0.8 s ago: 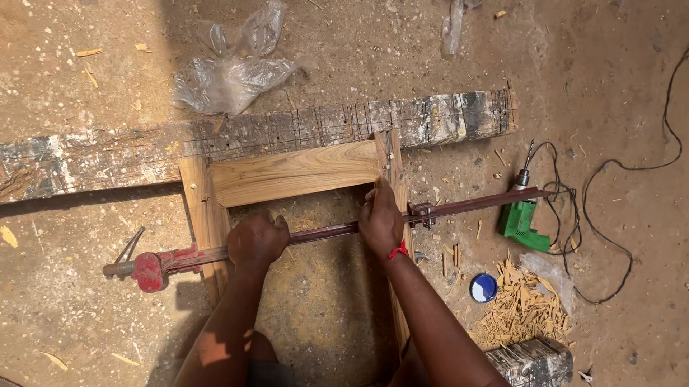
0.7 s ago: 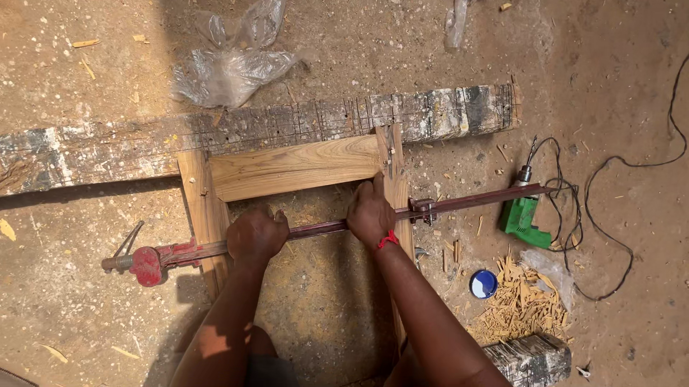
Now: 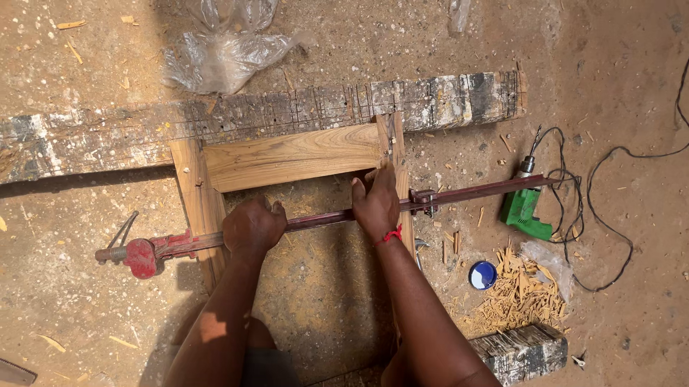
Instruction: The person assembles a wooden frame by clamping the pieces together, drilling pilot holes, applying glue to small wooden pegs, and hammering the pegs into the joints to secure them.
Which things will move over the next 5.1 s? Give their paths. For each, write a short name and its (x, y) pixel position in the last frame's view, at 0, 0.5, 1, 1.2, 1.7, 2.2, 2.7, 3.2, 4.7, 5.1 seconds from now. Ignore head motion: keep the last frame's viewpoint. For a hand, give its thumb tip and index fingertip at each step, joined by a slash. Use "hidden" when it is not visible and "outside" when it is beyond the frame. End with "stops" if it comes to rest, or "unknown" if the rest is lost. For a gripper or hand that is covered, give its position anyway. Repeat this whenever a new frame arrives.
red metal bar clamp: (328, 218) (334, 237) (321, 240) (312, 232) (312, 227) (308, 229) (309, 236) (292, 240) (318, 244) (334, 228)
left hand: (279, 203)/(265, 206) (277, 226)/(263, 222) (283, 227)/(274, 209) (289, 219)/(270, 194) (284, 209)/(268, 216) (282, 210)/(267, 219) (271, 229)/(260, 235) (263, 229)/(262, 232) (299, 221)/(296, 226) (304, 215)/(292, 231)
right hand: (349, 180)/(369, 164) (237, 210)/(226, 176) (212, 241)/(214, 215) (213, 238)/(216, 205) (405, 147)/(402, 116) (395, 173)/(390, 144) (281, 181)/(270, 151) (203, 196)/(184, 177) (313, 227)/(311, 207) (340, 230)/(346, 227)

